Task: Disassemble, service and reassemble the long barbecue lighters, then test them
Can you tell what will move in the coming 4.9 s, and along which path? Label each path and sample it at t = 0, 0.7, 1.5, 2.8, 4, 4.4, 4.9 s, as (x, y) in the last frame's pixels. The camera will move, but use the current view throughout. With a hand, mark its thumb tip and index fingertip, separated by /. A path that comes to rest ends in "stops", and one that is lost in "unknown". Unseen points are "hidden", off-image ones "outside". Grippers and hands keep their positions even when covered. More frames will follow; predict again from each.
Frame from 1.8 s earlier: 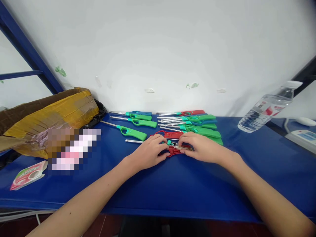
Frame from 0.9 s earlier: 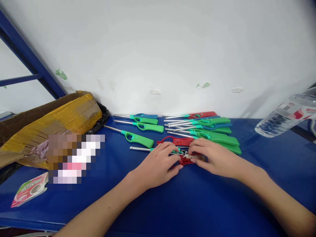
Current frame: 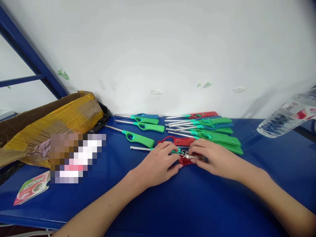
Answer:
right hand: (193, 158)/(190, 158) (192, 159)/(189, 160) (193, 157)/(188, 157) (192, 162)/(188, 162) (191, 161)/(188, 162) (190, 164)/(190, 164) (190, 165)/(191, 167)

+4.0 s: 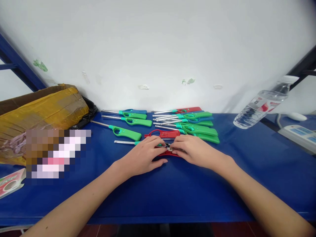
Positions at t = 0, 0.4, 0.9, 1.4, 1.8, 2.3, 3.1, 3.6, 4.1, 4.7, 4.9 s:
left hand: (167, 161)/(169, 154) (164, 152)/(167, 151) (165, 152)/(168, 153) (164, 153)/(166, 152) (165, 152)/(166, 153) (163, 152)/(165, 152) (165, 152)/(166, 153) (165, 153)/(168, 156) (167, 160)/(168, 159) (165, 163)/(165, 153) (164, 164)/(165, 153)

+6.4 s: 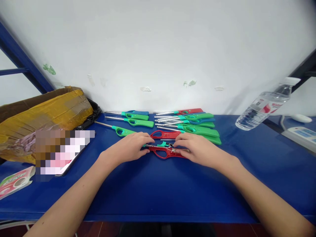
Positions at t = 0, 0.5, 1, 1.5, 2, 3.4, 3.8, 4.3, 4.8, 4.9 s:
metal lighter nozzle with teal collar: hidden hidden hidden hidden hidden (137, 150) (137, 150) (121, 144) (130, 147) (132, 147)
left hand: (147, 150)/(155, 145) (147, 146)/(152, 147) (148, 146)/(153, 147) (152, 149)/(154, 151) (151, 151)/(155, 153) (146, 156)/(149, 148) stops

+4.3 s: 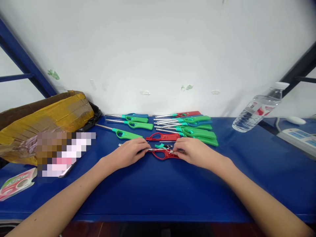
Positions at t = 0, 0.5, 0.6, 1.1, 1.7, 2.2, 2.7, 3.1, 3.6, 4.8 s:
metal lighter nozzle with teal collar: (121, 145) (130, 148) (132, 149) (140, 151) (141, 152) (121, 150) stops
left hand: (147, 150)/(152, 150) (147, 150)/(150, 151) (147, 150)/(151, 151) (146, 155)/(152, 147) (151, 152)/(152, 151) (154, 156)/(157, 153) (157, 157)/(160, 152) (157, 157)/(161, 152) (155, 154)/(158, 151) (157, 154)/(161, 147)
right hand: (176, 152)/(176, 155) (176, 152)/(175, 155) (176, 152)/(175, 156) (176, 152)/(176, 155) (176, 152)/(175, 154) (174, 150)/(174, 151) (167, 144)/(161, 141) (165, 146)/(159, 143) (164, 147)/(163, 146) (162, 150)/(155, 139)

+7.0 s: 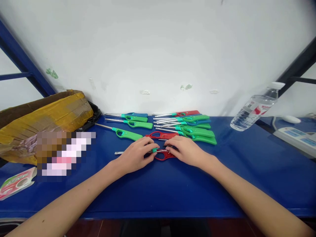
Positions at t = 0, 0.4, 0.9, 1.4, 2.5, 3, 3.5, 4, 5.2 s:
clear lighter fuel tank with wires: (173, 149) (176, 150) (178, 152) (180, 152) (178, 151) (178, 151) (178, 148) (179, 143) (180, 151)
left hand: (156, 152)/(160, 150) (157, 156)/(161, 153) (157, 155)/(160, 153) (157, 152)/(159, 152) (157, 152)/(157, 153) (158, 153)/(158, 156) (160, 156)/(158, 156) (160, 150)/(160, 152) (155, 158)/(157, 154)
right hand: (168, 148)/(165, 147) (172, 152)/(169, 149) (174, 154)/(172, 155) (179, 154)/(176, 154) (177, 153)/(176, 155) (176, 151)/(177, 155) (176, 150)/(175, 151) (176, 144)/(175, 144) (178, 153)/(177, 155)

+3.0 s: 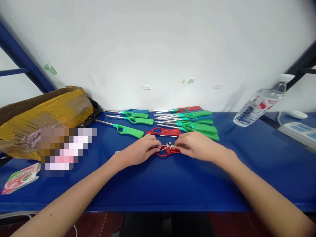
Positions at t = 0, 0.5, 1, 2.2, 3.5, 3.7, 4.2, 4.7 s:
metal lighter nozzle with teal collar: (119, 152) (121, 153) (127, 148) (122, 144) stops
clear lighter fuel tank with wires: (180, 147) (180, 144) (180, 139) (181, 147) (175, 148) (177, 146) (176, 147) (175, 149)
left hand: (159, 149)/(159, 152) (161, 151)/(159, 152) (161, 146)/(161, 148) (156, 153)/(158, 150) (164, 159)/(163, 151) stops
right hand: (178, 147)/(178, 150) (178, 146)/(177, 147) (177, 139)/(176, 140) (180, 149)/(178, 151) (173, 149)/(172, 151) (174, 148)/(172, 148) (174, 150)/(172, 151) (173, 149)/(171, 151)

